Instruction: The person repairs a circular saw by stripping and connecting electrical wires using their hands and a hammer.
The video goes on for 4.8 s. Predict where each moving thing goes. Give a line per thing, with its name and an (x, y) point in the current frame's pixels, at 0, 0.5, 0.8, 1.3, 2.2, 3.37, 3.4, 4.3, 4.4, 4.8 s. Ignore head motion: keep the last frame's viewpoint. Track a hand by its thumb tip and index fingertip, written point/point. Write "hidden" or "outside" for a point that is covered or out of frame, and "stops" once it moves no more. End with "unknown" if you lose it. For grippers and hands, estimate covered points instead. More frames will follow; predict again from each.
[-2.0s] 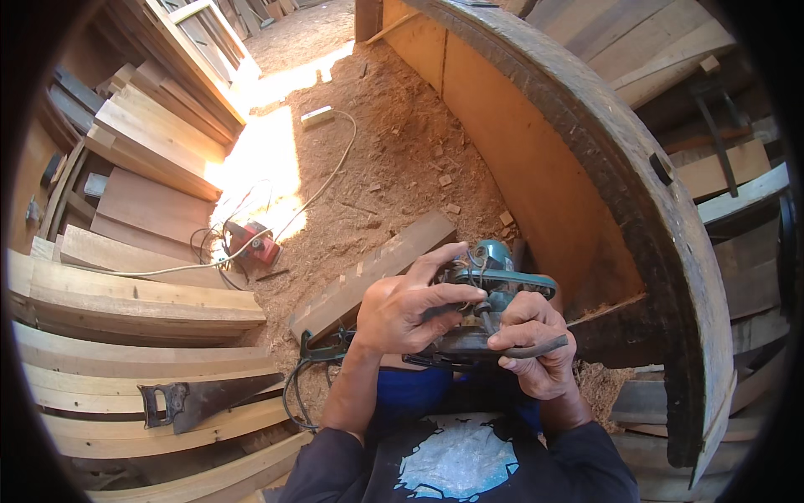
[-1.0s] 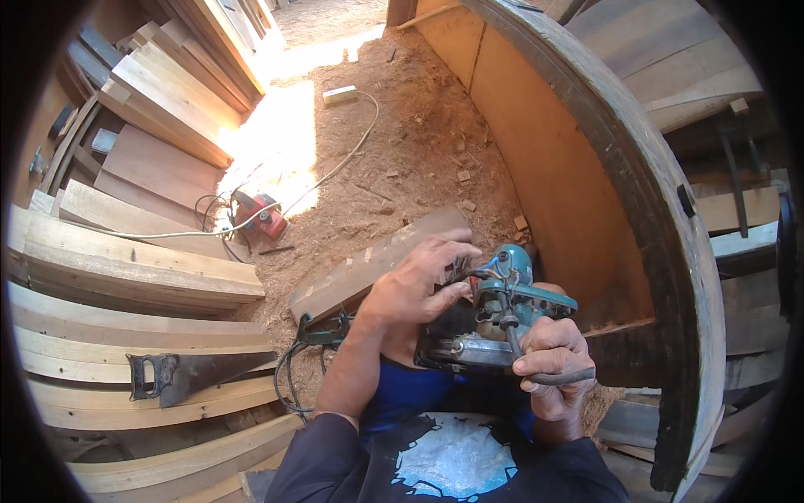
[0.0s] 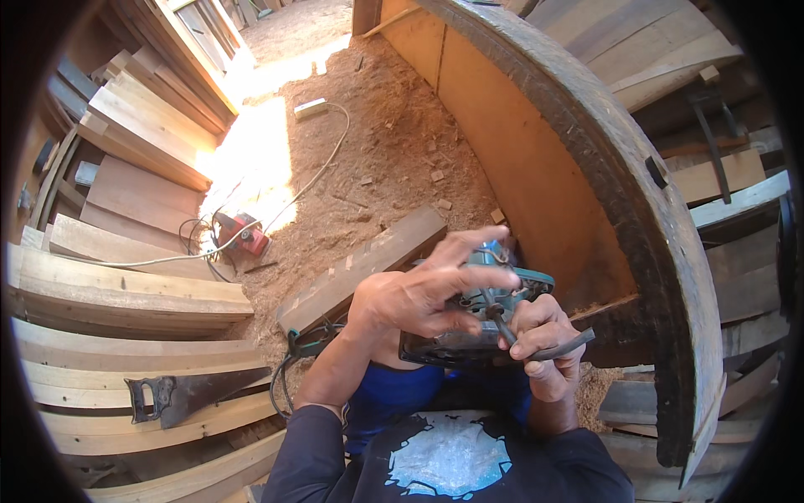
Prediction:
teal circular saw with a cut cord: (480, 317) (482, 317) (481, 313) (481, 309) (472, 319) (408, 312) (403, 311) (452, 308) stops
left hand: (479, 334)/(511, 282) (483, 318)/(501, 304) (472, 296)/(493, 285) (459, 315)/(478, 272) (438, 294)/(450, 256) (354, 304)/(364, 271) (350, 306)/(360, 273) (409, 254)/(419, 230) (411, 252)/(423, 229) (413, 349)/(421, 282)
right hand: (531, 368)/(514, 353) (545, 356)/(525, 339) (529, 363)/(518, 343) (525, 373)/(517, 352) (494, 279)/(487, 253) (457, 291)/(460, 274) (456, 289)/(458, 272) (490, 258)/(487, 259) stops

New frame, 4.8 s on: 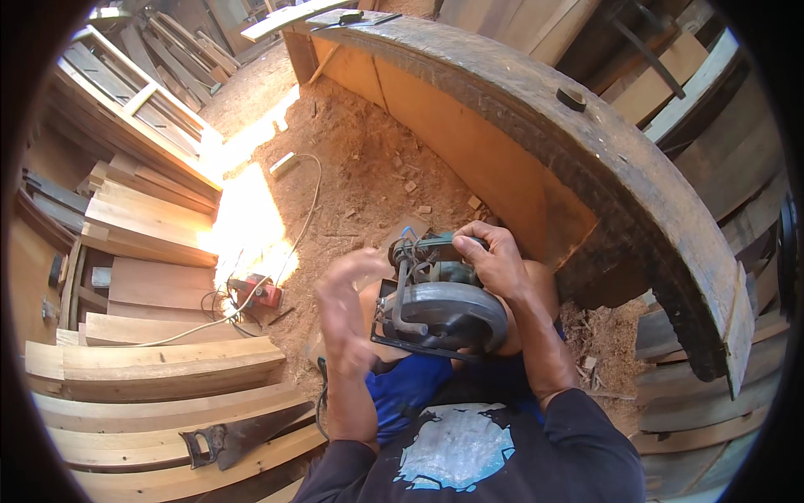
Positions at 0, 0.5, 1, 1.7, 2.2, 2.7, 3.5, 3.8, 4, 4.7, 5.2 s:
teal circular saw with a cut cord: (437, 296) (437, 294) (436, 297) (426, 305) (421, 301) (426, 296) (433, 296) (440, 298) stops
left hand: (373, 323)/(364, 270) (373, 321)/(394, 307) (363, 314)/(383, 305) (366, 393)/(391, 381) (363, 392)/(387, 382) (365, 391)/(393, 381) (424, 380)/(438, 351) (425, 325)/(427, 312) (415, 314)/(417, 295) (426, 295)/(411, 264) (405, 296)/(398, 231)
right hand: (454, 240)/(452, 244) (453, 241)/(452, 244) (455, 245)/(453, 248) (461, 272)/(459, 266) (441, 249)/(437, 236) (418, 255)/(414, 253) (416, 258)/(419, 256) (430, 227)/(426, 240) (434, 216)/(425, 229) (447, 221)/(434, 224) (449, 238)/(441, 247)

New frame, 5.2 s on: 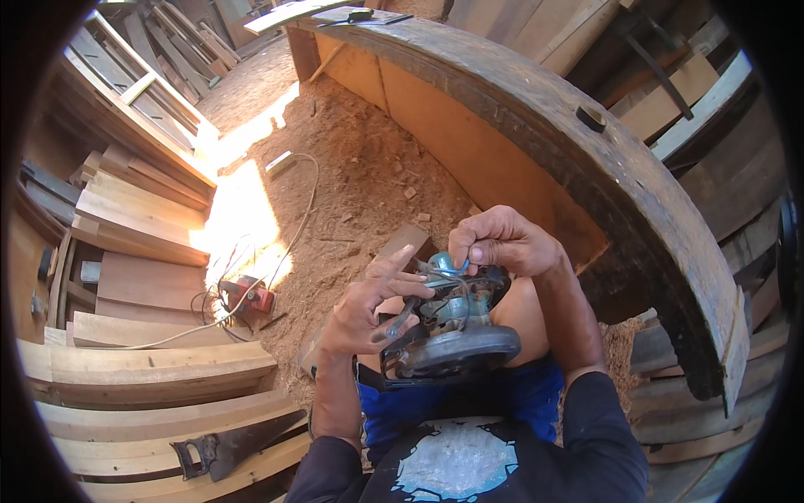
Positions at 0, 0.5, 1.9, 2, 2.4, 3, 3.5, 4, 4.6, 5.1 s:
left hand: (413, 313)/(410, 247) (426, 285)/(425, 268) (425, 281)/(421, 267) (426, 287)/(423, 270) (428, 285)/(422, 270) (432, 294)/(419, 263) (445, 295)/(446, 231) (439, 296)/(438, 279) (433, 291)/(426, 276) (440, 276)/(438, 256)
right hand: (466, 258)/(457, 266) (457, 248)/(446, 251) (456, 248)/(453, 229) (475, 243)/(475, 229) (480, 274)/(477, 267) (483, 288)/(478, 282) (523, 277)/(516, 272) (503, 261)/(502, 261) (493, 260)/(490, 258) (488, 269)/(482, 248)

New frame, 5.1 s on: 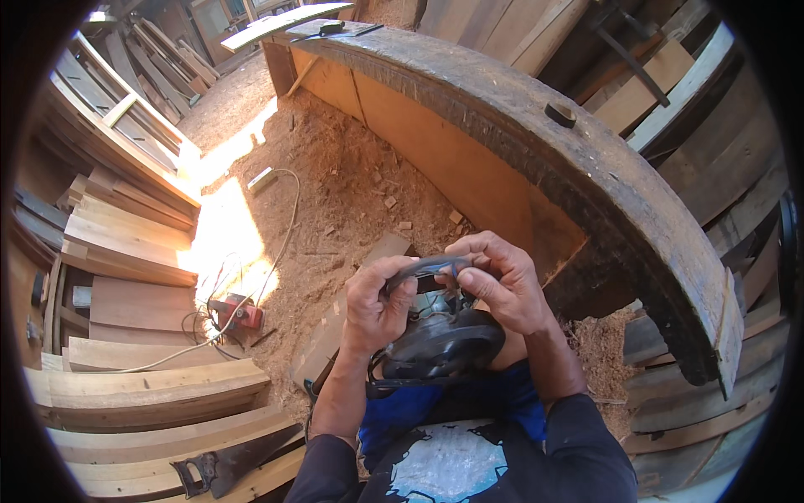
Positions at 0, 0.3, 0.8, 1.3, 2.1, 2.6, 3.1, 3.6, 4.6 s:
left hand: (417, 284)/(413, 264) (407, 272)/(406, 262) (423, 274)/(418, 263) (419, 269)/(413, 257) (433, 278)/(428, 264) (427, 283)/(421, 271) (421, 285)/(415, 276) (419, 288)/(414, 279) (424, 290)/(410, 246)
right hand: (462, 273)/(455, 254) (444, 295)/(441, 253) (447, 290)/(443, 269) (445, 290)/(446, 286) (462, 258)/(452, 206) (467, 266)/(462, 250) (459, 283)/(455, 275) (454, 285)/(451, 276) (482, 270)/(477, 271)

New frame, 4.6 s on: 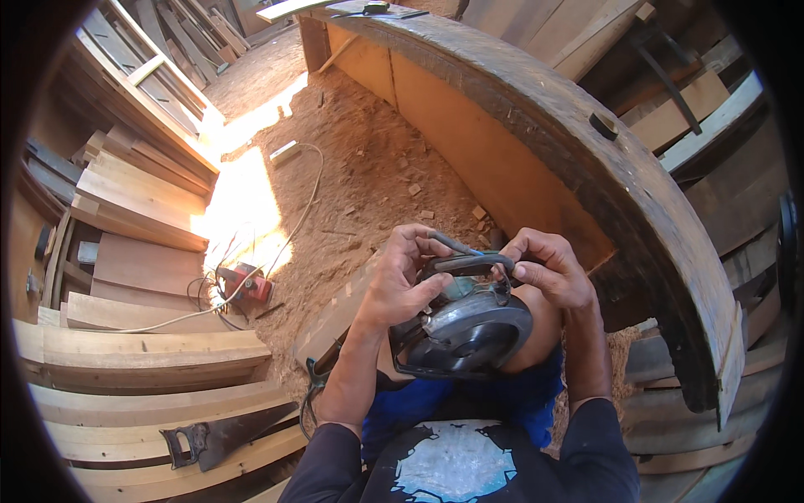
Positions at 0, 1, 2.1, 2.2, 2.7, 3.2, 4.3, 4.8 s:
left hand: (451, 280)/(442, 234) (448, 283)/(455, 230) (432, 276)/(445, 252) (434, 276)/(445, 251) (439, 274)/(450, 250) (437, 276)/(447, 254) (425, 272)/(431, 262) (420, 266)/(432, 251)
right hand: (514, 268)/(508, 268) (527, 268)/(522, 268) (523, 267)/(516, 265) (523, 267)/(515, 266) (526, 264)/(516, 263) (522, 265)/(515, 262) (511, 293)/(508, 259) (514, 288)/(510, 261)

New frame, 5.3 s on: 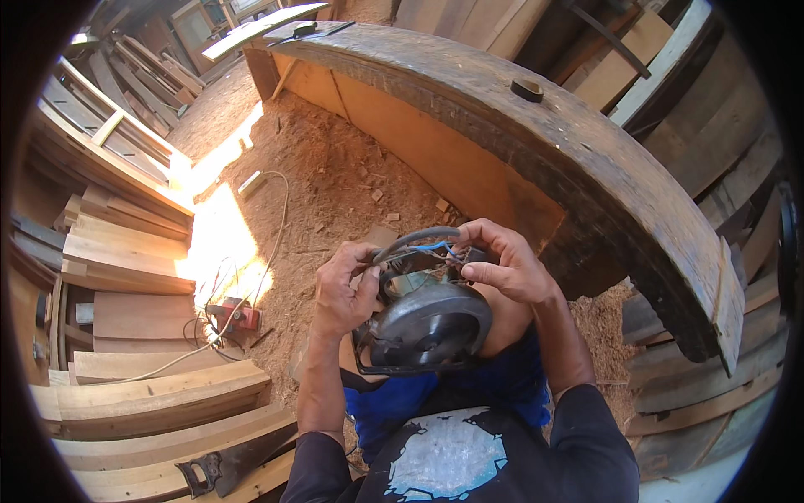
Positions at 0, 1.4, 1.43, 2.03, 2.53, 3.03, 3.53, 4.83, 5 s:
right hand: (462, 268)/(453, 239) (446, 247)/(428, 237) (446, 249)/(429, 239) (449, 273)/(448, 269) (453, 253)/(446, 252) (454, 255)/(446, 251) (450, 246)/(443, 247) (450, 246)/(440, 234) (431, 241)/(418, 213)

